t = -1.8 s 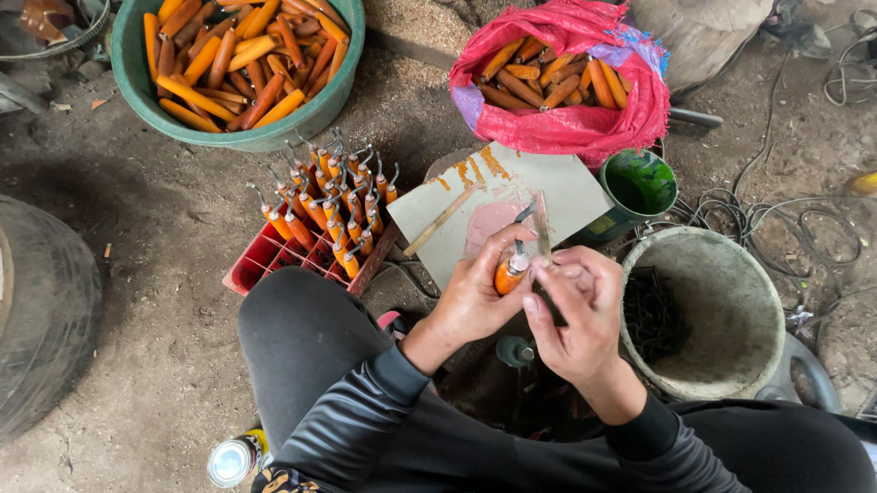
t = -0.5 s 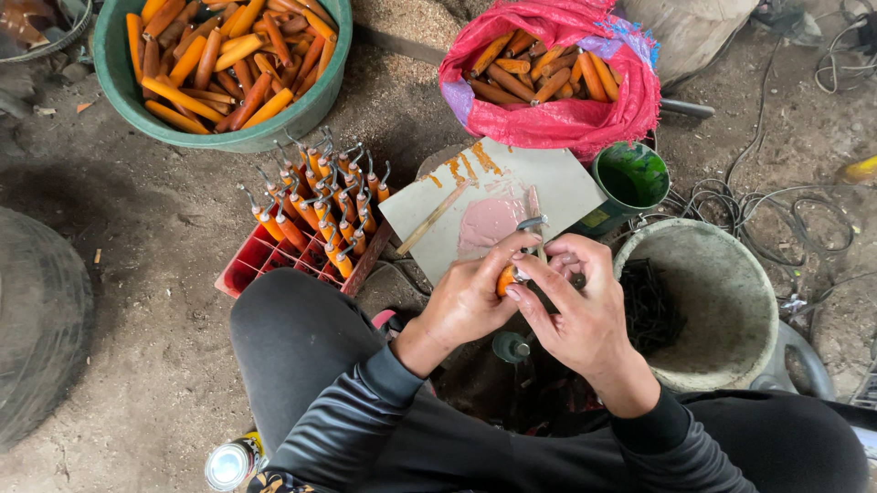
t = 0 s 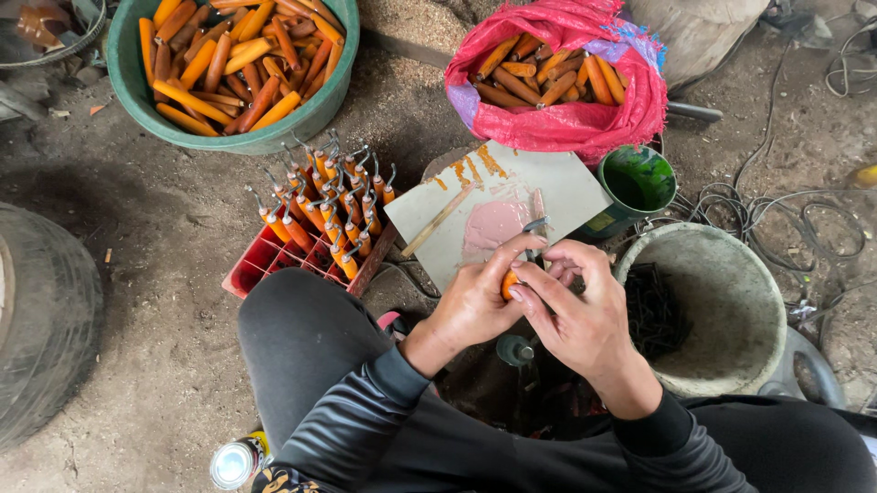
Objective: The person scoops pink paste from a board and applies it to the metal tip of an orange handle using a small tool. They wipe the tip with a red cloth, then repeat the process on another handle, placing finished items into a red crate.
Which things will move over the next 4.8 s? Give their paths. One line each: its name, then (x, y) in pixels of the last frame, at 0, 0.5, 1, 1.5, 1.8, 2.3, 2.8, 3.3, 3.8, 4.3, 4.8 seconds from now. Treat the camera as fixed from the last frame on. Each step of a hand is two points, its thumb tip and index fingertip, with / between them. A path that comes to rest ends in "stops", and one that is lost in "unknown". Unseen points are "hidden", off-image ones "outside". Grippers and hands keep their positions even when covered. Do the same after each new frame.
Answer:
orange-handled tool with hooked blade: (511, 282) (509, 276) (508, 280) (509, 278) (506, 278) (506, 276) (504, 275) (490, 264) (459, 236) (465, 244) (212, 247)
left hand: (533, 293)/(535, 235) (536, 285)/(519, 234) (534, 287)/(519, 239) (537, 285)/(520, 236) (534, 278)/(518, 232) (530, 284)/(521, 233) (532, 285)/(517, 232) (518, 265)/(493, 212) (469, 214)/(406, 167) (468, 240)/(456, 224) (212, 248)/(184, 230)
right hand: (519, 287)/(522, 263) (513, 289)/(534, 254) (517, 287)/(532, 259) (516, 286)/(534, 260) (515, 285)/(529, 258) (510, 290)/(513, 259) (513, 290)/(515, 260) (518, 287)/(545, 240) (459, 290)/(455, 292) (461, 310)/(462, 304) (438, 370)/(461, 310)

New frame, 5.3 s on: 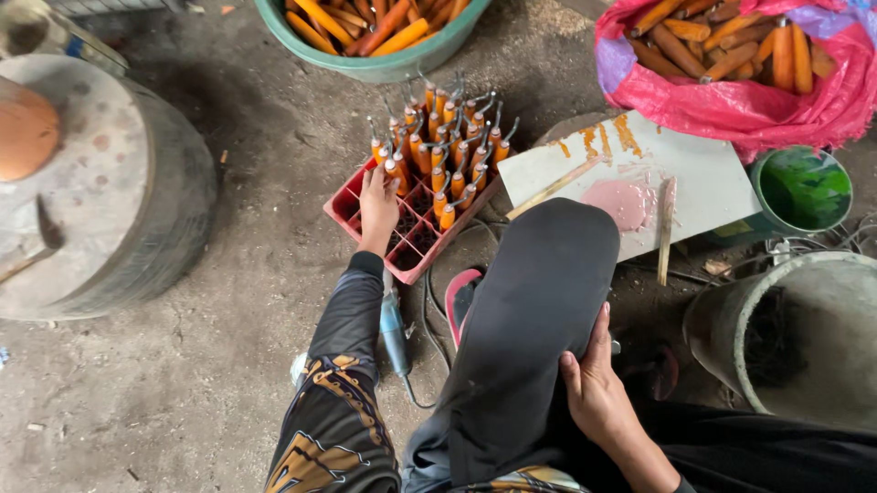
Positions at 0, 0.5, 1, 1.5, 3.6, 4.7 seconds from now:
orange-handled tool with hooked blade: (395, 177) (398, 177) (397, 173) (397, 173) (413, 130) (413, 130)
left hand: (396, 180)/(386, 161) (402, 183)/(391, 165) (402, 180)/(389, 164) (401, 189)/(384, 170) (808, 120)/(803, 123) (621, 110)/(621, 94)
right hand: (565, 354)/(611, 307) (562, 348)/(610, 301) (557, 348)/(606, 299) (595, 311)/(595, 281) (738, 424)/(721, 392) (656, 114)/(668, 93)

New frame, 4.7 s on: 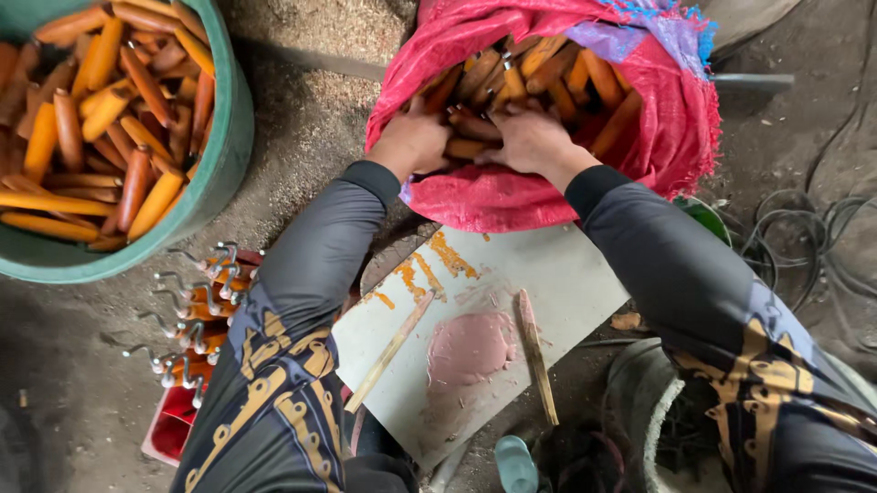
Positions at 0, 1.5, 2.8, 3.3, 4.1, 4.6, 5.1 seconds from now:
orange wooden handle with metal collar: hidden (525, 55) (343, 279) outside outside (344, 403) (383, 383)
orange wooden handle with metal collar: hidden (533, 78) (572, 198) stops
wooden spatula stick with pink tip: (537, 356) (537, 356) (537, 356) (537, 356) (558, 329) (544, 421) (574, 354)
left hand: (445, 165)/(441, 139) (443, 120)/(444, 101) (273, 297)/(393, 303) outside outside (373, 418)/(352, 392) (406, 407)/(378, 377)
right hand: (483, 161)/(490, 122) (552, 65)/(538, 19) (638, 207)/(630, 193) (566, 442)/(564, 397) (561, 340)/(578, 325) (570, 406)/(573, 394) (598, 330)/(589, 303)

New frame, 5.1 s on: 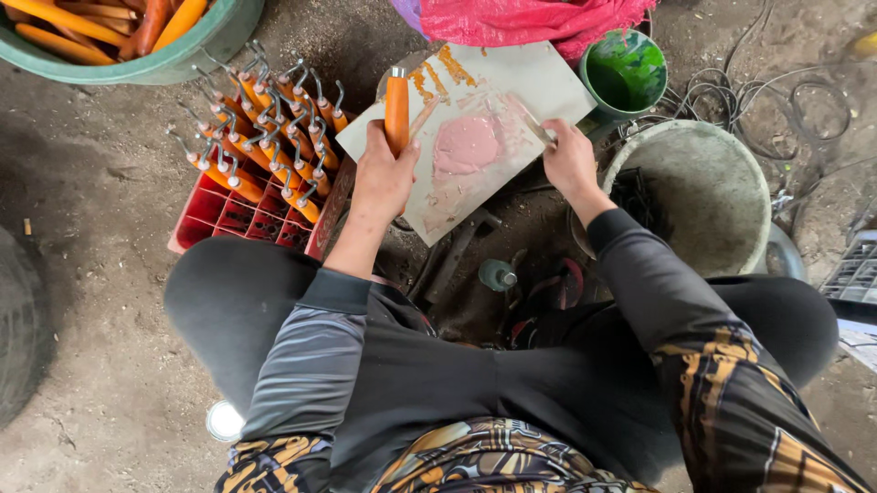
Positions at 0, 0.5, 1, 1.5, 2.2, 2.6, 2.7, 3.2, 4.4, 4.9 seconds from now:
orange wooden handle with metal collar: (397, 126) (429, 127) (435, 126) (422, 131) (423, 139) (409, 143) (409, 143) (412, 141) (417, 145) (422, 146)
wooden spatula stick with pink tip: (540, 130) (550, 145) stops
bent metal hook blade: hidden hidden hidden hidden (498, 189) (488, 166) (496, 166) (494, 171) (512, 174) (508, 166)
left hand: (416, 143)/(391, 132) (446, 145)/(426, 129) (450, 141)/(425, 118) (442, 152)/(418, 131) (441, 162)/(416, 147) (427, 163)/(403, 147) (427, 160)/(403, 145) (428, 161)/(404, 147) (432, 164)/(409, 151) (435, 166)/(407, 149)
right hand: (552, 150)/(546, 127) (677, 152)/(677, 150) (619, 222)/(623, 219) (679, 169)/(683, 168) (509, 190)/(509, 184) (500, 169)/(506, 166) (503, 184)/(507, 166) (518, 172)/(519, 172) (532, 172)/(535, 175) (514, 177)/(520, 192)

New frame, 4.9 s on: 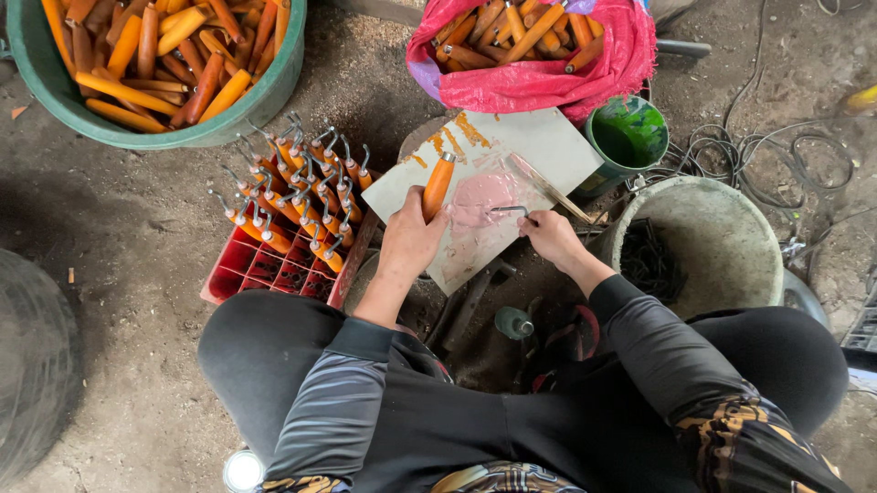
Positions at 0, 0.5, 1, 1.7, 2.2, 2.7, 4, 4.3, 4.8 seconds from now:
orange wooden handle with metal collar: (437, 189) (438, 197) (436, 192) (444, 198) (454, 206) (457, 232) (416, 217) (418, 199) (419, 204)
bent metal hook blade: (513, 210) (537, 189) (529, 194) (526, 190) (520, 199) (526, 220) (516, 200) (504, 218) (505, 195)
left hand: (448, 207)/(423, 191) (444, 210)/(429, 191) (444, 207)/(430, 184) (446, 215)/(439, 185) (455, 223)/(451, 190) (450, 249)/(455, 214) (424, 234)/(406, 206) (420, 214)/(407, 190) (421, 217)/(412, 194)
right hand: (518, 219)/(524, 234) (552, 202)/(549, 223) (535, 218)/(532, 226) (546, 207)/(548, 228) (544, 215)/(541, 235) (545, 239)/(558, 243) (532, 218)/(539, 225) (514, 232)/(523, 237) (521, 211)/(519, 228)

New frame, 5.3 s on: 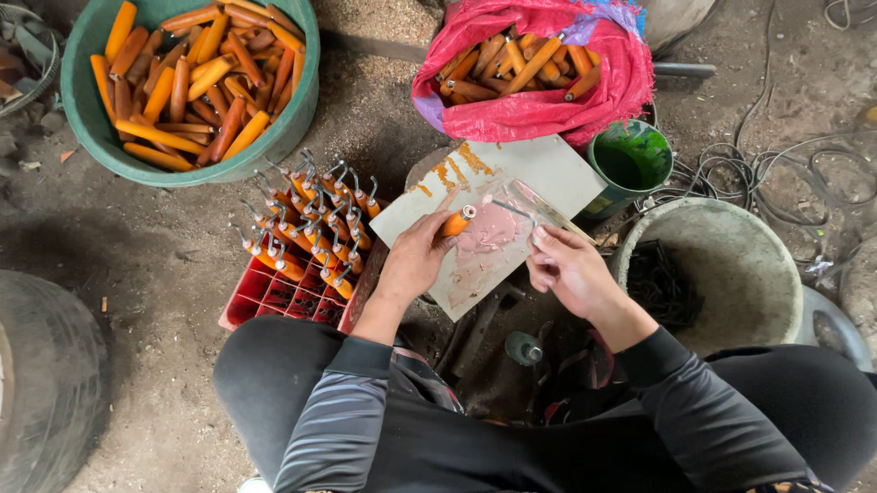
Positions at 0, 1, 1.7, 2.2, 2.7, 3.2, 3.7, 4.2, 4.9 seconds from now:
orange wooden handle with metal collar: (452, 225) (471, 261) (459, 297) (441, 294) (450, 281) (449, 275) (467, 289) (452, 276) (428, 227)
bent metal hook blade: (517, 212) (508, 259) (516, 273) (533, 252) (516, 242) (526, 242) (512, 275) (511, 251) (509, 235)
left hand: (454, 240)/(448, 212) (468, 271)/(477, 240) (474, 288)/(475, 303) (458, 277)/(469, 289) (454, 265)/(478, 270) (456, 269)/(473, 265) (471, 280)/(480, 283) (455, 270)/(449, 281) (436, 239)/(425, 221)
right hand: (540, 230)/(537, 249) (513, 276)/(529, 273) (525, 293)/(535, 286) (564, 263)/(575, 263) (543, 256)/(543, 280) (548, 260)/(562, 268) (520, 291)/(530, 282) (533, 262)/(547, 265) (520, 246)/(524, 261)

